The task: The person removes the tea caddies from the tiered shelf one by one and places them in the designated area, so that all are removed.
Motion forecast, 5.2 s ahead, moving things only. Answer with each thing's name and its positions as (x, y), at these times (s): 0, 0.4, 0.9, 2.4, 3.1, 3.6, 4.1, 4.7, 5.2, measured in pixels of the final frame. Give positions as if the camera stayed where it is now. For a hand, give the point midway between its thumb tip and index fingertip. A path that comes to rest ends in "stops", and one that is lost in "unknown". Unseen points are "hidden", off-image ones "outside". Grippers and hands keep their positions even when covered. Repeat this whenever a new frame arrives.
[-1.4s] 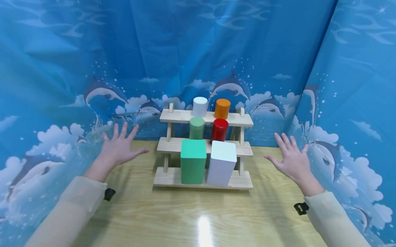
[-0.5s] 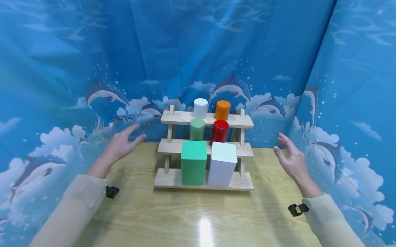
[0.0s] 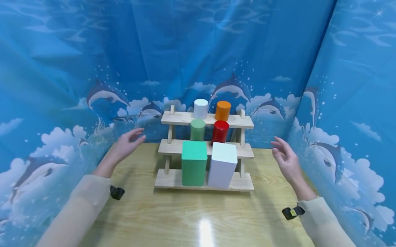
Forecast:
white square tea caddy: (223, 165) (223, 165) (223, 165) (223, 165) (223, 165) (222, 163) (223, 164) (227, 168) (228, 173)
left hand: (143, 132) (146, 135) (149, 136) (160, 142) stops
right hand: (273, 143) (263, 150) (253, 151) (236, 155) (232, 156) (230, 156) (230, 156) (235, 161) (237, 166)

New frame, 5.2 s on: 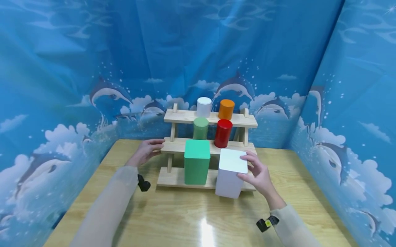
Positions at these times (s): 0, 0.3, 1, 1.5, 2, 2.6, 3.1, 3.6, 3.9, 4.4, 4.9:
white square tea caddy: (231, 172) (231, 173) (223, 182) (215, 188) (206, 190) (192, 190) (181, 192) (174, 191) (171, 191) (167, 190) (165, 192)
right hand: (240, 165) (239, 168) (232, 178) (223, 185) (214, 187) (199, 188) (188, 189) (180, 189) (177, 189) (172, 189) (172, 190)

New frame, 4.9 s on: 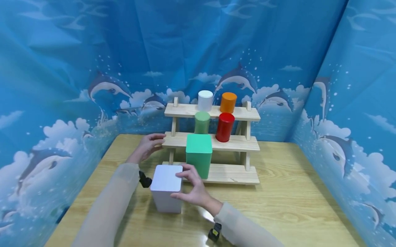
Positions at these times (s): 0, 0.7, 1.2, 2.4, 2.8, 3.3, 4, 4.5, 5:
right hand: (174, 186) (176, 186) (186, 185) (209, 171) (213, 167) (214, 161) (208, 150) (204, 148) (202, 149)

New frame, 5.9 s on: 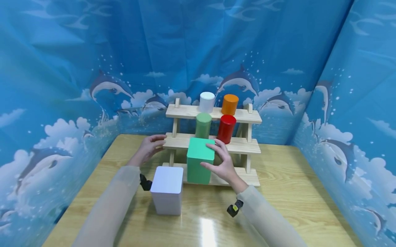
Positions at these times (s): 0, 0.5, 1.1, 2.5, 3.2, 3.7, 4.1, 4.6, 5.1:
green square tea caddy: (200, 161) (203, 165) (205, 171) (199, 189) stops
right hand: (204, 154) (208, 161) (208, 168) (203, 188) (202, 189) (203, 191) (210, 184) (222, 176) (228, 170)

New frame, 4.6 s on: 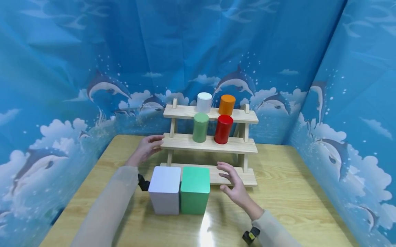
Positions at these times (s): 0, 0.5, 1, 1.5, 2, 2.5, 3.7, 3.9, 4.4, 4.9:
right hand: (219, 175) (226, 169) (229, 161) (231, 151) (230, 141) (229, 133) (223, 124) (222, 124) (222, 125) (222, 128)

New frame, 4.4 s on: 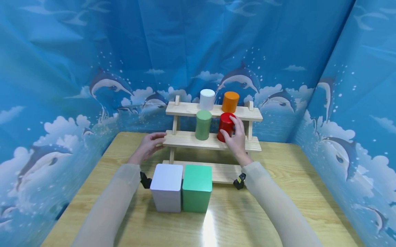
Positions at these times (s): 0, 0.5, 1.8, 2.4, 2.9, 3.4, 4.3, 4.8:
red cylindrical tea caddy: (226, 127) (227, 129) (230, 145) (234, 155) (235, 167) (227, 182) (222, 193) (220, 194)
right hand: (225, 123) (225, 126) (232, 144) (237, 155) (238, 167) (230, 182) (225, 193) (223, 194)

